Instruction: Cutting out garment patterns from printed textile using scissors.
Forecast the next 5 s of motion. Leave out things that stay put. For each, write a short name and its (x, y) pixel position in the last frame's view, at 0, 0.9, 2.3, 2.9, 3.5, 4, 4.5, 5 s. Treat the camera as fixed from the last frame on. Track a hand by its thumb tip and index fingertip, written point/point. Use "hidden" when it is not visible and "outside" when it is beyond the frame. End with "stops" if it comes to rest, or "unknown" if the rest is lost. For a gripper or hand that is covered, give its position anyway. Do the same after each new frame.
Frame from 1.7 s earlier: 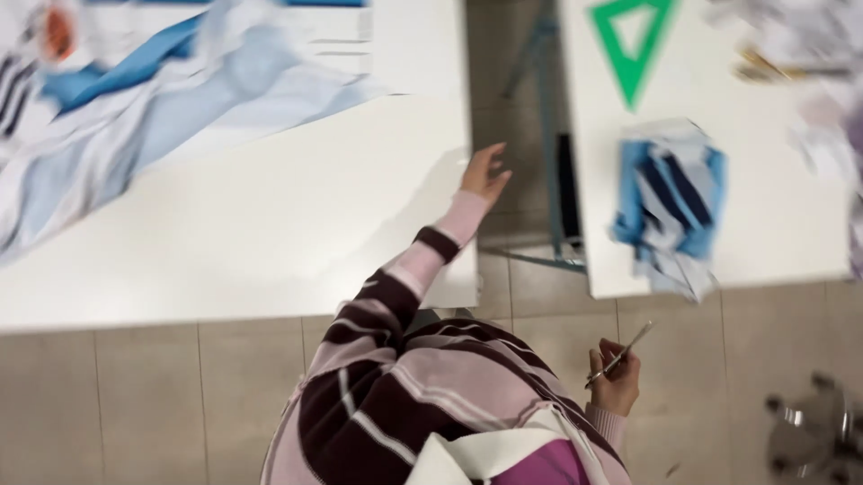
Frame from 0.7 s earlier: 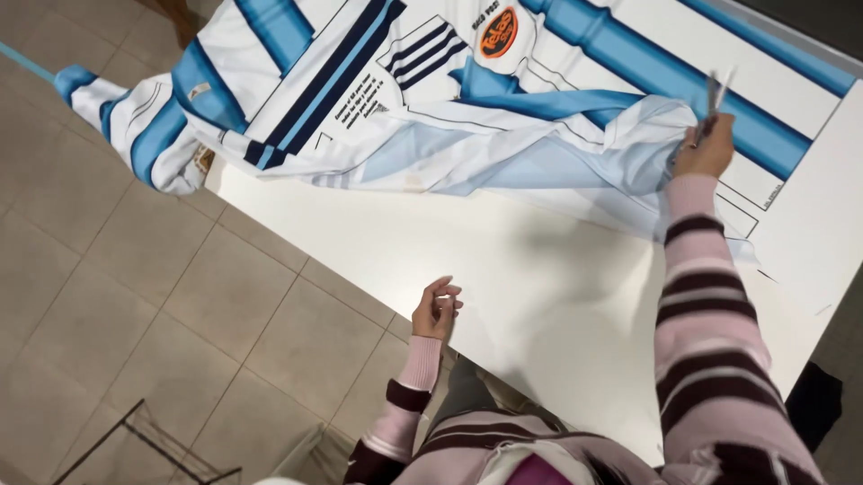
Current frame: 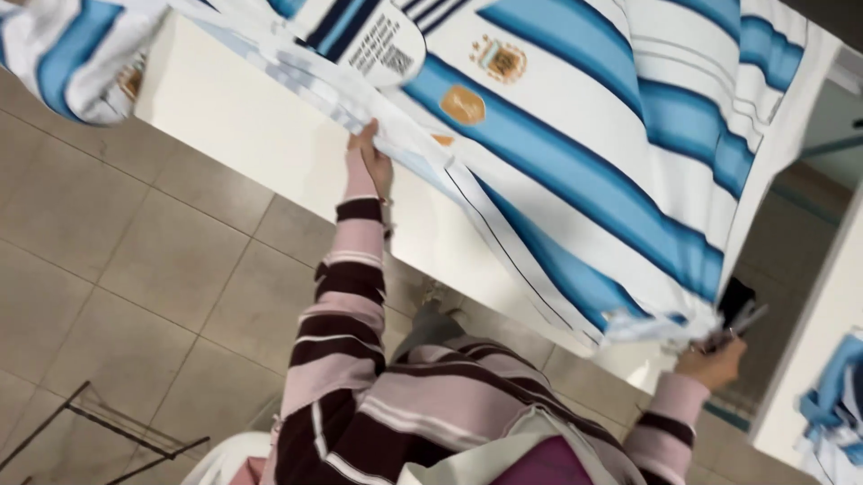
metal scissors: (731, 330) (637, 318) (651, 378) (649, 383) (645, 439) (632, 398) (536, 352) (458, 315)
blue and white striped printed fabric sheet: (519, 121) (503, 57) (456, 65) (465, 63) (461, 115) (445, 101) (421, 86) (421, 86)
left hand: (374, 120)/(371, 110) (360, 74)/(385, 43) outside outside (187, 99)/(190, 94) (244, 92)/(239, 97) (294, 150)/(300, 149) (321, 243)/(323, 250)
right hand: (733, 337)/(720, 339) (631, 327)/(638, 319) (674, 381)/(670, 381) (655, 377)/(654, 379) (667, 461)/(658, 446) (631, 393)/(625, 386) (513, 322)/(508, 324) (440, 316)/(449, 317)

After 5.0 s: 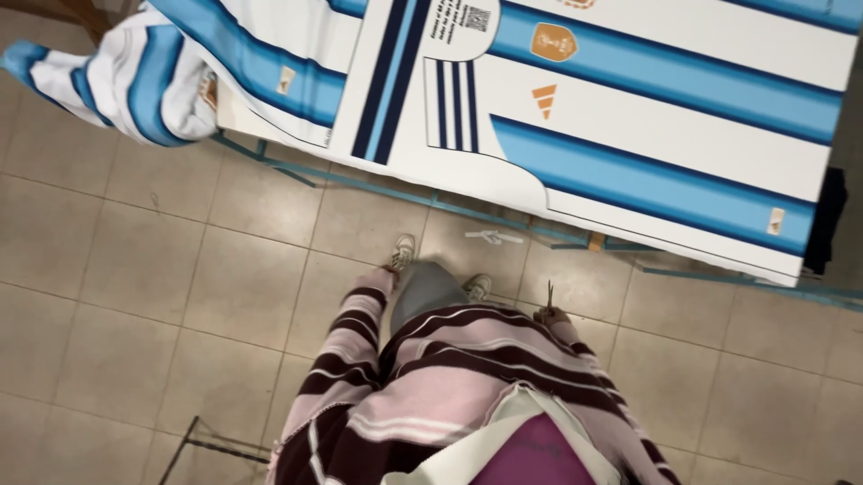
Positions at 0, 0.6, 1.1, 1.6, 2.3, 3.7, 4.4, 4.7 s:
metal scissors: (549, 304) (510, 281) (484, 268) (446, 235) (493, 217) (559, 237) stops
blue and white striped printed fabric sheet: (519, 94) (519, 94) (519, 94) (476, 37) (569, 41) (670, 102) (659, 109) (658, 108)
left hand: (397, 266)/(400, 272) (367, 249)/(373, 252) (392, 184)/(399, 180) (415, 150)/(425, 173) (464, 136)/(463, 150) (570, 201)/(563, 208) stops
right hand: (531, 310)/(539, 308) (503, 291)/(511, 287) (474, 273)/(482, 272) (433, 250)/(437, 241) (483, 227)/(484, 225) (543, 246)/(548, 253) stops

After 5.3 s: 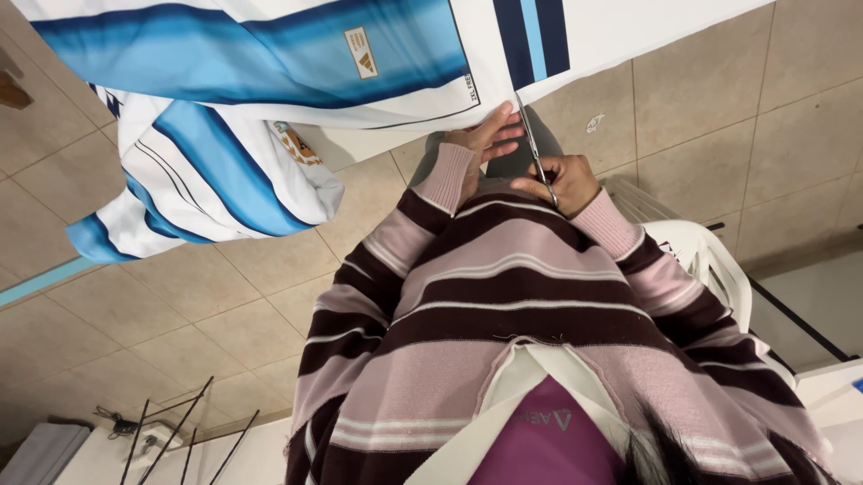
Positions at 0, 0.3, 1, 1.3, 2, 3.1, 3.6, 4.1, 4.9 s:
metal scissors: (534, 148) (532, 142) (532, 145) (530, 134) (532, 138) (534, 118) (532, 112) (535, 107) (532, 98)
blue and white striped printed fabric sheet: (421, 51) (425, 52) (428, 51) (430, 49) (427, 53) (431, 53) (433, 53) stops
left hand: (508, 110)/(508, 108) (509, 112)/(510, 112) (510, 113)/(512, 113) (511, 115)/(515, 115) (513, 116)/(517, 116) (514, 122)/(517, 121) (516, 129)/(515, 128) (517, 132)/(519, 133) (516, 137)/(519, 134)
right hand: (515, 185)/(533, 184) (514, 178)/(525, 179) (512, 180)/(525, 183) (508, 170)/(520, 173) (509, 172)/(527, 179) (509, 151)/(524, 161) (512, 145)/(525, 159) (515, 140)/(531, 156) (511, 130)/(528, 146)

